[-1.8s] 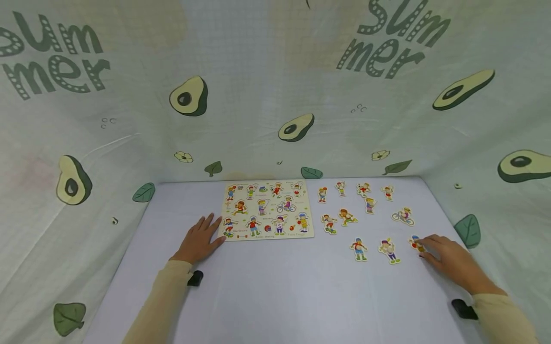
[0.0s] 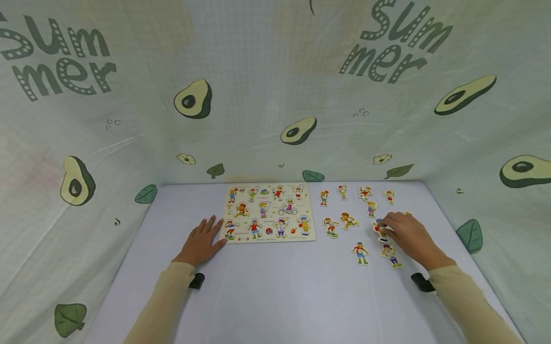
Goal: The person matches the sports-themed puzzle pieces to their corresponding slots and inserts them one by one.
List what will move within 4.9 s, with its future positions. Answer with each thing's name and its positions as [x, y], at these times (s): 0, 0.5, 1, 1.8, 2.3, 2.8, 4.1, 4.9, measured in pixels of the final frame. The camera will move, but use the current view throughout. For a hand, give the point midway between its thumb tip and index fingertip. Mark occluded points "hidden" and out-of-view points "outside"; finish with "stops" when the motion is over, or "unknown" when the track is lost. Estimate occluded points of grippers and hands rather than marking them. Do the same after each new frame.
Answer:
blue-capped table tennis player puzzle piece: [381, 232] [354, 225] [331, 225] [310, 225] [305, 227] stops
right hand: [386, 234] [358, 228] [333, 227] [311, 224] [306, 226] [305, 227] [333, 221] [404, 220]

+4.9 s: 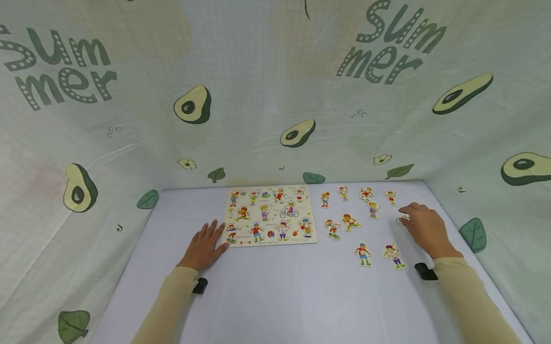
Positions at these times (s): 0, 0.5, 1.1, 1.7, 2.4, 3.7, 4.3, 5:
cyclist puzzle piece: [402, 221] [402, 221] [402, 221] [407, 220] [405, 219] [370, 211] [343, 212] [317, 211]
right hand: [406, 220] [425, 226] [424, 230] [420, 231] [413, 224] [374, 213] [345, 212] [318, 211]

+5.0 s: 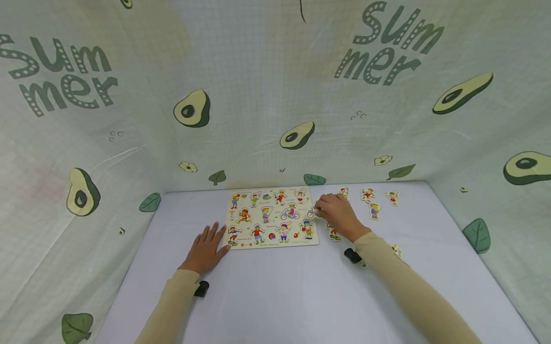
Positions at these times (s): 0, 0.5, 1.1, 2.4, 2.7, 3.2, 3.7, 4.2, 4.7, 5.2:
cyclist puzzle piece: [317, 212] [301, 211] [292, 212] stops
right hand: [318, 213] [303, 211] [293, 209] [289, 214] [288, 215] [291, 216] [299, 211] [346, 198] [394, 195] [400, 198]

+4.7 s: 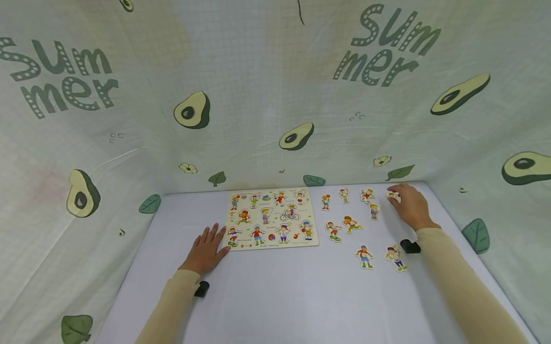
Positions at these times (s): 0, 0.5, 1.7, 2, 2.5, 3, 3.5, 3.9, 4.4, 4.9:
small red-shirted athlete puzzle piece: [393, 197] [393, 197] [391, 199] [389, 199] [367, 192] [335, 193] [312, 196] [306, 197] [300, 197] [299, 198]
right hand: [393, 196] [399, 198] [399, 199] [396, 199] [372, 192] [337, 192] [314, 195] [307, 196] [302, 197] [300, 198]

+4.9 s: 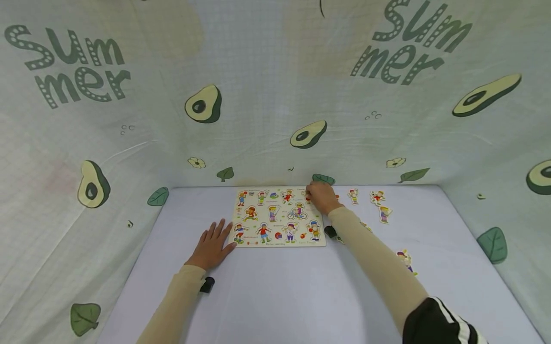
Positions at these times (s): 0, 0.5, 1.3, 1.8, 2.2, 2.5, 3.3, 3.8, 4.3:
blonde athlete in purple puzzle piece: [385, 214] [385, 214] [385, 214] [385, 214] [386, 214] [386, 214] [378, 210] [358, 206] [332, 208]
right hand: [309, 197] [314, 196] [366, 199] [387, 211] [391, 216] [390, 216] [383, 210] [362, 206] [334, 207]

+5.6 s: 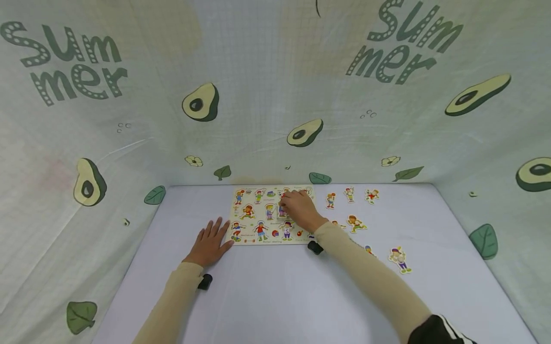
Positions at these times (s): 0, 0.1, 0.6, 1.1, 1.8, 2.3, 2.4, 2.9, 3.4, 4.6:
blonde athlete in purple puzzle piece: [282, 208] [280, 208] [273, 209] stops
right hand: [282, 210] [279, 210] [272, 210] [271, 207] [269, 209] [268, 211] [268, 211] [276, 210] [311, 211] [360, 227]

